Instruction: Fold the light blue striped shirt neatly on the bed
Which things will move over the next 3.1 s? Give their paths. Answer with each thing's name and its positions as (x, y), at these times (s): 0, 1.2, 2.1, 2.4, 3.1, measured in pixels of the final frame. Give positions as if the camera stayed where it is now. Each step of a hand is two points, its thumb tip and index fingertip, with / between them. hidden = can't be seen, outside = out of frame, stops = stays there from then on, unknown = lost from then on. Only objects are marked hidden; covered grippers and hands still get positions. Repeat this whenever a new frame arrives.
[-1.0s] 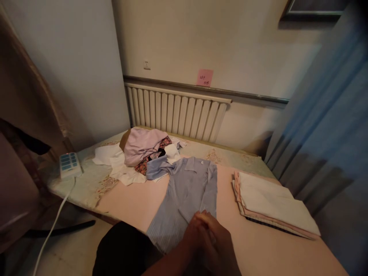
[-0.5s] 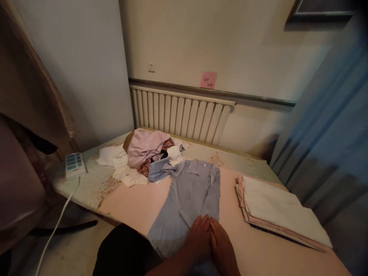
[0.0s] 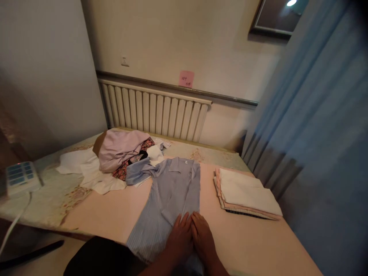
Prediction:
left hand: (194, 239)/(199, 220) (175, 237)/(176, 242) (171, 249)/(173, 247) (171, 247)/(174, 245) (193, 209)/(197, 201)
right hand: (194, 226)/(190, 216) (198, 223)/(194, 213) (196, 220)/(194, 209) (183, 225)/(185, 210) (183, 231)/(182, 211)

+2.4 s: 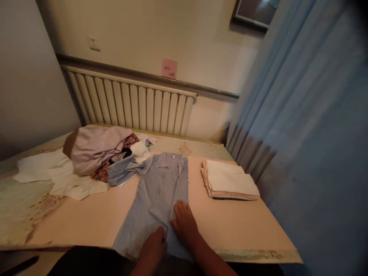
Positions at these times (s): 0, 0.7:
left hand: (161, 241)/(164, 240) (182, 202)/(185, 194)

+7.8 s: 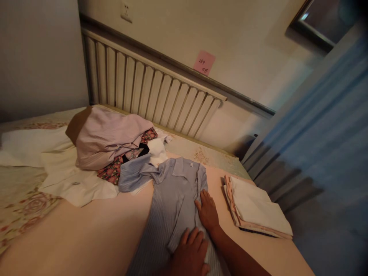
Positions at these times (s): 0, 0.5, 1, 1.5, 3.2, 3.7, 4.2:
light blue striped shirt: (175, 212) (177, 209) (177, 208) (178, 208) (176, 197) (169, 206) (180, 214)
left hand: (212, 268)/(209, 241) (189, 242)/(190, 220) stops
right hand: (196, 201)/(201, 192) (197, 201)/(201, 192) (197, 201)/(201, 192) (197, 201)/(201, 192) (117, 181)/(116, 176) (188, 173)/(186, 171) (232, 210)/(230, 213)

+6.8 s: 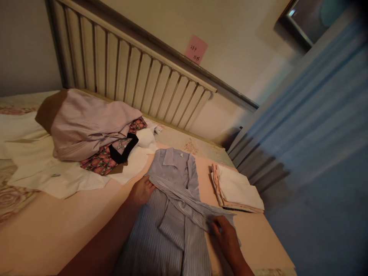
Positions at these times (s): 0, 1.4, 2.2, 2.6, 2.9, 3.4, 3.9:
light blue striped shirt: (171, 209) (171, 209) (171, 209) (172, 207) (171, 202) (166, 192) (165, 191)
right hand: (213, 222)/(212, 222) (206, 253)/(206, 256) (209, 247)/(214, 256) (225, 220)/(225, 222) (202, 190)/(201, 193) (155, 153)/(156, 156) (157, 151)/(155, 153)

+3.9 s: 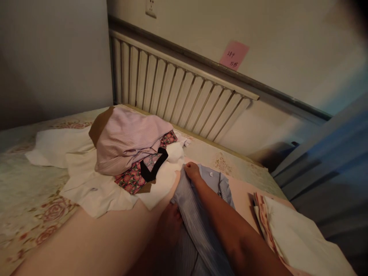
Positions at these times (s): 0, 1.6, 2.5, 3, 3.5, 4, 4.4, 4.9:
light blue striped shirt: (197, 224) (205, 257) (205, 259) (206, 264) (207, 268) (206, 258) (207, 256) (205, 250)
left hand: (184, 203)/(185, 199) (181, 206)/(183, 201) (184, 212)/(188, 204) (187, 219)/(189, 223) (193, 212)/(195, 216) (193, 209)/(195, 214) (194, 213)/(193, 214) (195, 213)/(194, 213)

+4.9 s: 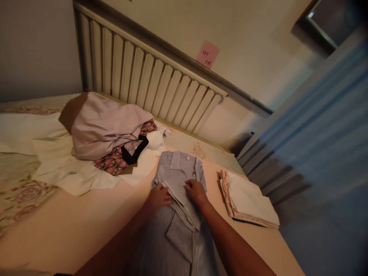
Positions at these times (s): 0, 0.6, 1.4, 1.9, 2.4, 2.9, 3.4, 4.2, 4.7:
light blue striped shirt: (179, 212) (180, 212) (176, 219) (181, 225) (184, 224) (185, 223) (184, 223) (182, 220) (181, 221)
left hand: (171, 186)/(171, 187) (170, 187)/(169, 187) (142, 210)/(144, 205) (137, 249)/(138, 240) (146, 259)/(146, 252) (151, 260)/(147, 251) (145, 259)/(141, 252) (146, 257)/(143, 251) (146, 260)/(142, 250)
right hand: (186, 186)/(185, 184) (198, 184)/(198, 182) (183, 201)/(183, 190) (206, 239)/(204, 221) (214, 245)/(210, 231) (214, 246)/(210, 231) (214, 238)/(207, 227) (194, 227)/(190, 228) (188, 229)/(187, 215)

